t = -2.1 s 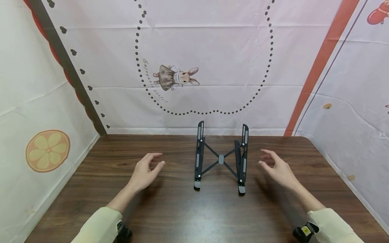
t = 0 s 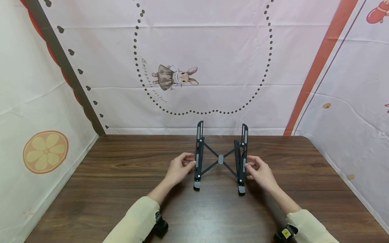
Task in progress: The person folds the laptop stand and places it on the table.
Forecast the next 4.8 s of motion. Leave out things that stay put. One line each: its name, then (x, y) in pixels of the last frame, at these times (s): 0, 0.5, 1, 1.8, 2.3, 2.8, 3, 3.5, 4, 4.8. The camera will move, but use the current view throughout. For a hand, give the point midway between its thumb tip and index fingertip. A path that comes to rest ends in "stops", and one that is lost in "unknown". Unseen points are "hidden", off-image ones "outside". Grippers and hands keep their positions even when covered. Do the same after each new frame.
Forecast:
black folding laptop stand: (221, 159) (221, 159) (220, 159) (212, 159) (207, 158) (204, 157) (203, 157) stops
left hand: (192, 159) (196, 158) (195, 159) (187, 160) (181, 161) stops
right hand: (244, 162) (243, 162) (242, 163) (234, 161) (228, 160) (224, 158) (224, 158) (223, 158) (223, 157) (220, 157)

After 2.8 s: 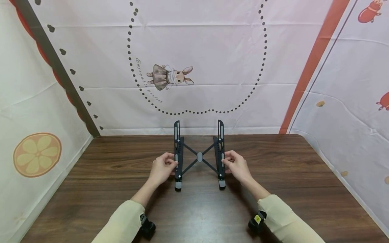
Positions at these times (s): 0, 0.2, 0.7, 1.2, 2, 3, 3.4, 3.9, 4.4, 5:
black folding laptop stand: (200, 157) (199, 157) (199, 156) (199, 156) (198, 155) (198, 151) (197, 150) stops
left hand: (173, 160) (173, 160) (173, 160) (173, 160) (175, 160) (179, 160) (182, 160) (184, 160) (188, 159) (191, 159)
right hand: (221, 158) (220, 157) (220, 157) (219, 157) (216, 157) (212, 156) (208, 157) (206, 157) (204, 157) (202, 157)

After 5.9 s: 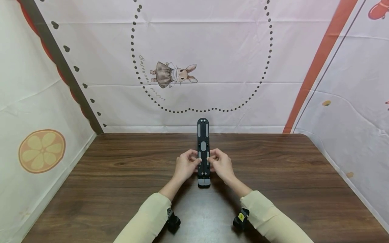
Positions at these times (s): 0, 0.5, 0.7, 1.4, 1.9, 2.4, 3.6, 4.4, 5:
left hand: (198, 158) (197, 158) (197, 157) (197, 164) (199, 174) (202, 177) (197, 176) (189, 176) (181, 173)

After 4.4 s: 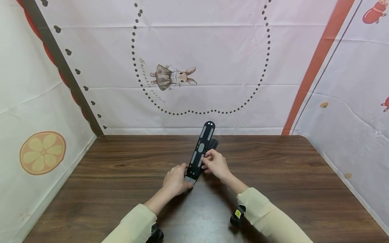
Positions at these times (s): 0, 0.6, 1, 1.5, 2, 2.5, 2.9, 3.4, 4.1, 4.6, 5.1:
left hand: (189, 177) (181, 175) (179, 172) (177, 169) (177, 169) (177, 169) (177, 170) (175, 173) (172, 169) (169, 166) (167, 163)
right hand: (201, 158) (198, 160) (198, 160) (201, 157) (217, 140) (217, 130) (216, 129) (215, 130) (217, 133) (217, 135) (217, 137)

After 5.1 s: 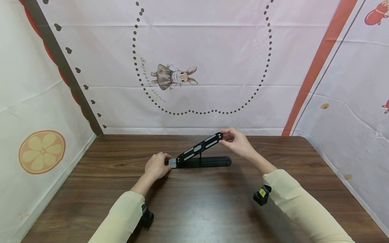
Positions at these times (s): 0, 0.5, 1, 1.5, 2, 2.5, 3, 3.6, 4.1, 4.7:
left hand: (168, 163) (166, 160) (167, 159) (180, 158) (182, 157) (181, 155) (180, 152) stops
right hand: (217, 137) (216, 140) (215, 140) (216, 140) (215, 140) (215, 140) (214, 139) (214, 138) (218, 152) (220, 164)

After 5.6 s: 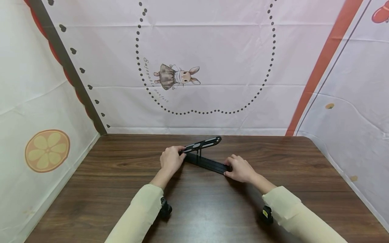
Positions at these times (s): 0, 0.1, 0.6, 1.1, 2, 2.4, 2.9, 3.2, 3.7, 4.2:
black folding laptop stand: (197, 146) (197, 146) (200, 146) (201, 146) (202, 148) (201, 149) (201, 149) (201, 149) (203, 149) (206, 147)
left hand: (183, 151) (184, 150) (187, 149) (188, 148) (190, 147) (191, 148) (192, 149) (191, 149) (193, 149) (196, 147)
right hand: (223, 170) (223, 171) (225, 174) (225, 176) (221, 184) (220, 188) stops

